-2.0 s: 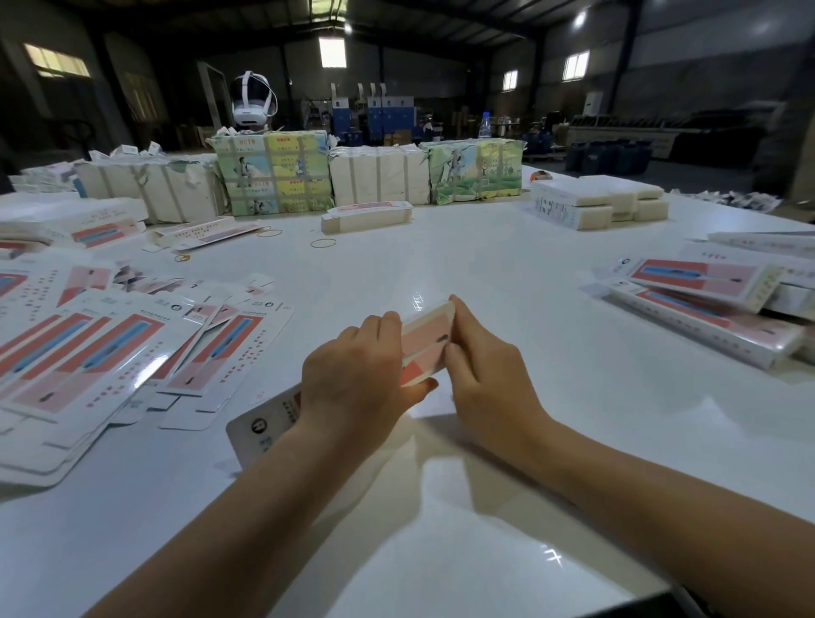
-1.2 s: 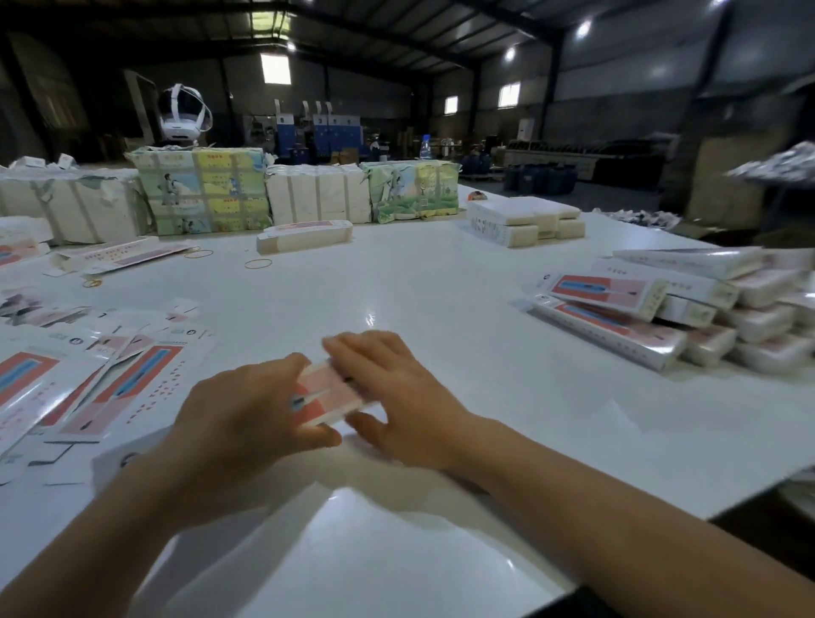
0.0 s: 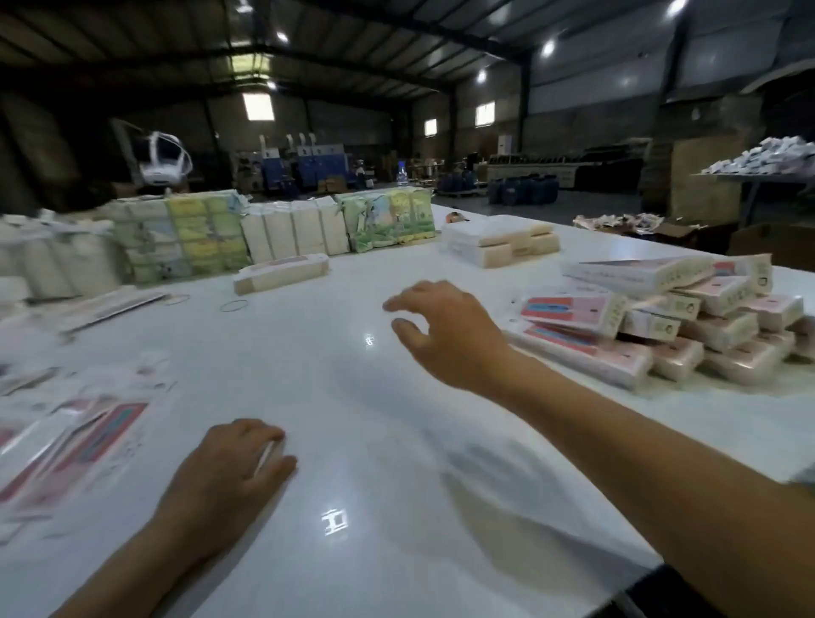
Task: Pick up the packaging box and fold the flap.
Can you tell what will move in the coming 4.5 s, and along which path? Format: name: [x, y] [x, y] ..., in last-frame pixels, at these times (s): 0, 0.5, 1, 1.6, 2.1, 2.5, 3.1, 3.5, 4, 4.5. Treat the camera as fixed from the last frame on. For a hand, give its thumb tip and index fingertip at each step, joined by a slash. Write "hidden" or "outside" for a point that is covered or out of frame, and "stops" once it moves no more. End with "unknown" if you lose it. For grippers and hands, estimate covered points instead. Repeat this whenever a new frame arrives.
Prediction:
pink and white packaging box: outside outside outside [7, 366] [247, 452] [206, 470] [214, 465] [211, 435] [221, 441] [228, 446]
left hand: [293, 454]/[281, 439] [237, 421]/[232, 397] [1, 480]/outside [68, 337]/[94, 324] [343, 456]/[291, 373] [324, 456]/[258, 392] [323, 454]/[279, 377] [275, 458]/[237, 403] [300, 462]/[260, 401] [307, 466]/[272, 402]
right hand: [397, 314]/[385, 301] [344, 427]/[335, 421] [352, 434]/[341, 429] [335, 389]/[328, 393] [351, 386]/[337, 380] [325, 407]/[310, 381] [330, 428]/[318, 416] [357, 379]/[360, 339] [346, 392]/[339, 353] [349, 398]/[326, 385]

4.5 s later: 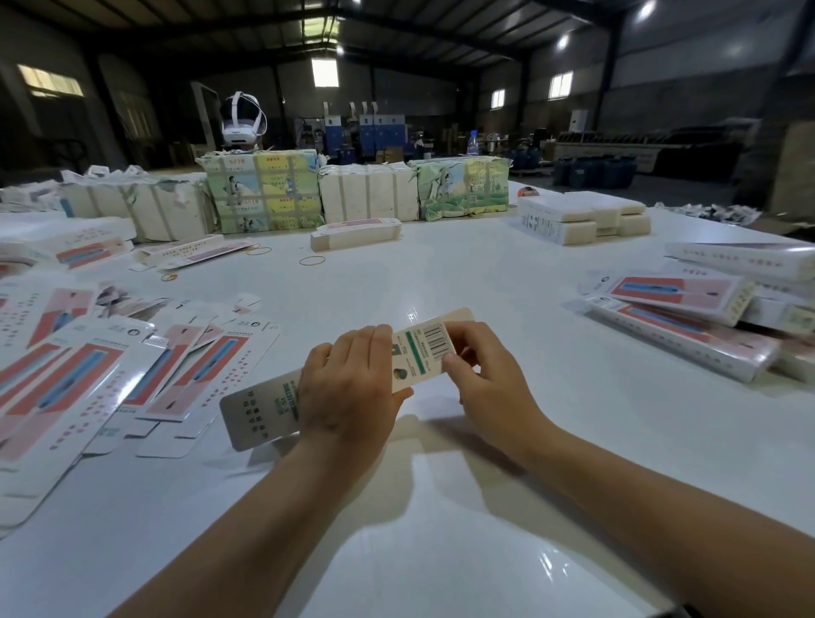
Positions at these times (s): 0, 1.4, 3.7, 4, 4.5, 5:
pink and white packaging box: [344, 378] [342, 375] [814, 225] [728, 250] stops
pink and white packaging box: [53, 395] [53, 395] [53, 395] [53, 395] [53, 395] [75, 401]
left hand: [397, 413]/[371, 348] [392, 390]/[371, 338] [391, 402]/[384, 391] [402, 392]/[401, 394] [242, 327]/[222, 306] [107, 393]/[41, 389]
right hand: [449, 351]/[429, 336] [449, 329]/[428, 317] outside [500, 289]/[488, 285] [436, 373]/[418, 357] [435, 379]/[420, 366]

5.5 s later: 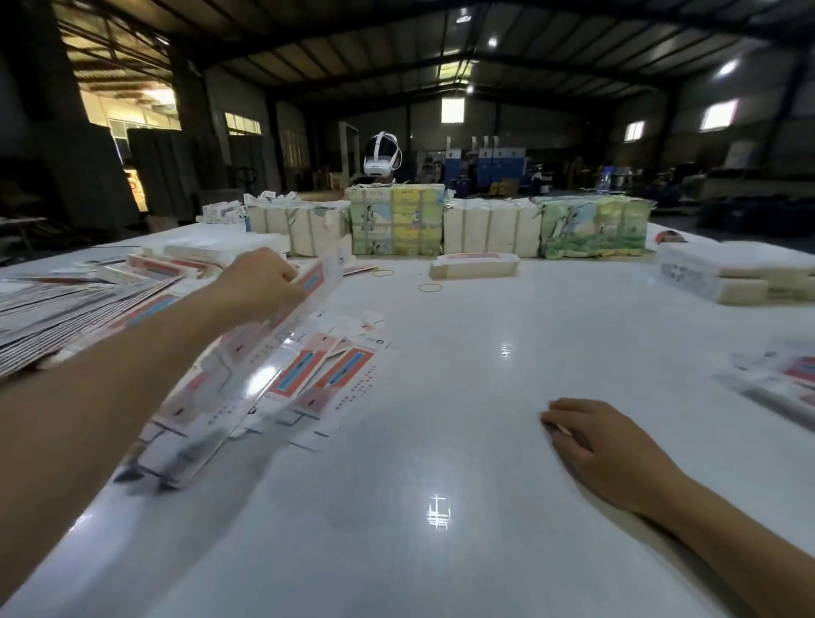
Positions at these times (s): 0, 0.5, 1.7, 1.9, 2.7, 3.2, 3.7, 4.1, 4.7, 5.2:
pink and white packaging box: [255, 344] [455, 406] [437, 419] [448, 415] [437, 409] [436, 411] [439, 413] [448, 419] [432, 407] [432, 412]
left hand: [300, 294]/[295, 304] [526, 423]/[541, 382] [513, 467]/[499, 403] [535, 464]/[512, 363] [523, 449]/[483, 379] [513, 451]/[495, 380] [511, 433]/[494, 379] [536, 433]/[512, 379] [571, 410]/[517, 360] [571, 413]/[530, 362]
right hand: [552, 423]/[534, 408] [601, 404]/[578, 392] [569, 443]/[559, 425] [570, 439]/[558, 416] [570, 398]/[557, 390] [569, 413]/[569, 364] [563, 407]/[570, 353] [574, 409]/[569, 369] [575, 391]/[568, 361] [586, 399]/[569, 357]

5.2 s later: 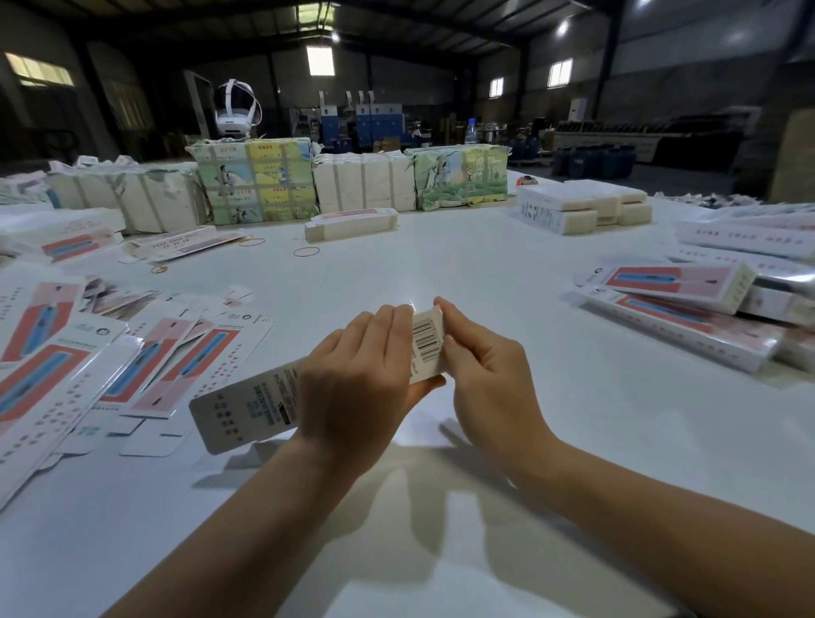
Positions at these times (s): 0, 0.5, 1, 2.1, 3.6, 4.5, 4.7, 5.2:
pink and white packaging box: [321, 380] [299, 390] [339, 377] [756, 242] hidden [730, 247] stops
pink and white packaging box: [25, 389] [25, 389] hidden hidden outside [391, 372] [362, 350] [325, 368]
left hand: [432, 350]/[388, 307] [424, 329]/[374, 305] [385, 411]/[377, 317] [389, 400]/[375, 375] [49, 376]/outside [438, 431]/[408, 336] [420, 344]/[393, 365] [398, 321]/[401, 344]
right hand: [443, 333]/[423, 295] [420, 345]/[421, 288] [439, 329]/[449, 286] [794, 267]/[778, 240] [437, 381]/[422, 372] [440, 332]/[431, 319] [488, 281]/[472, 270] [393, 338]/[407, 264]

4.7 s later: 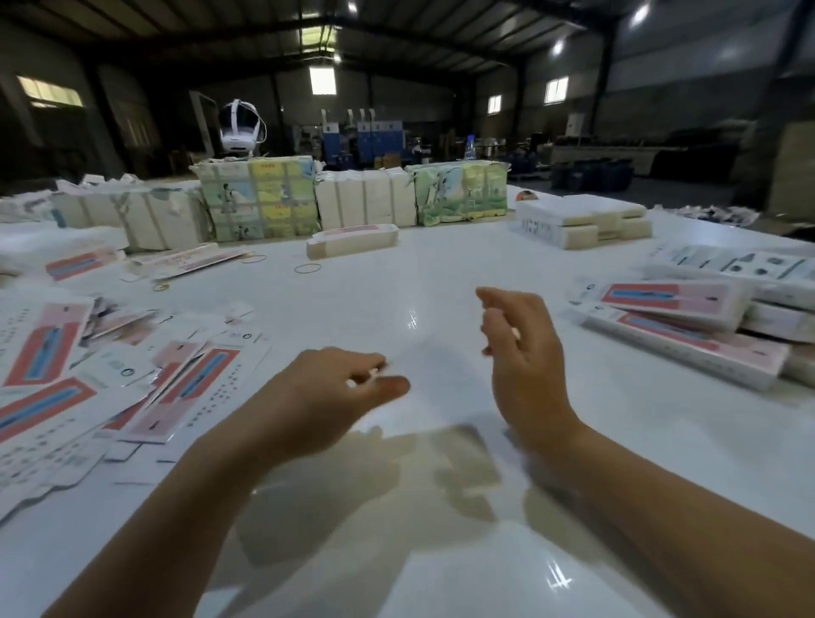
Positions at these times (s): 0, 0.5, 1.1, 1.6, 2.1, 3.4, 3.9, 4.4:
pink and white packaging box: [363, 376] [331, 395] [330, 401] [328, 396] [336, 387] [342, 403] [327, 413] [338, 398]
left hand: [422, 367]/[394, 387] [399, 346]/[402, 367] [389, 420]/[386, 403] [412, 420]/[378, 322] [390, 398]/[350, 343] [401, 422]/[361, 353] [397, 427]/[353, 354] [396, 408]/[362, 346]
right hand: [490, 302]/[474, 290] [394, 362]/[409, 286] [409, 375]/[399, 365] [432, 347]/[434, 367] [436, 337]/[425, 315] [421, 356]/[437, 313] [436, 331]/[410, 351] [451, 334]/[432, 318]

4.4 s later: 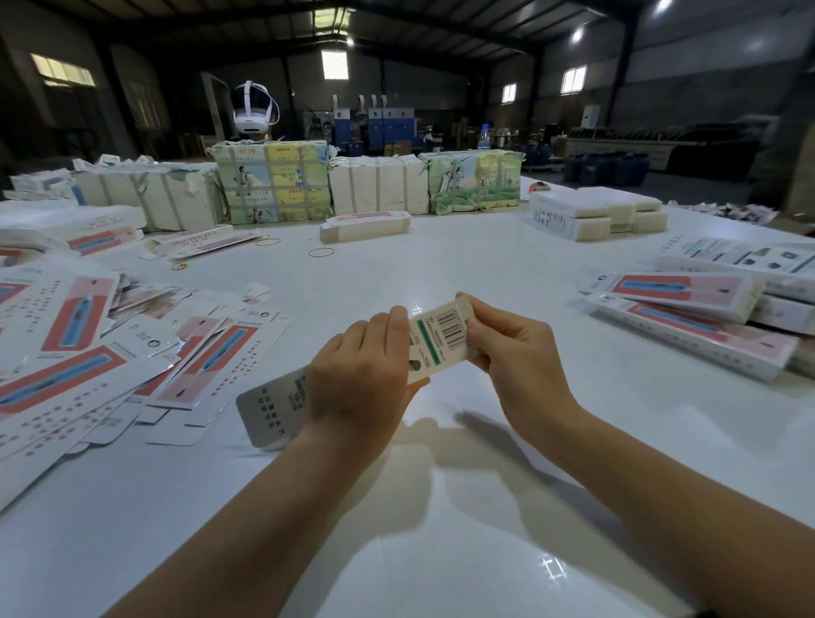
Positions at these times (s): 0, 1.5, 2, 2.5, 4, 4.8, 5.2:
pink and white packaging box: [357, 372] [371, 350] outside hidden hidden hidden hidden
pink and white packaging box: [53, 380] hidden hidden hidden [142, 303] [346, 372] [341, 378]
right hand: [467, 315]/[451, 298] [429, 388]/[407, 311] outside [665, 150]/[653, 121] [441, 370]/[431, 363] [460, 334]/[457, 316] [443, 350]/[459, 358]

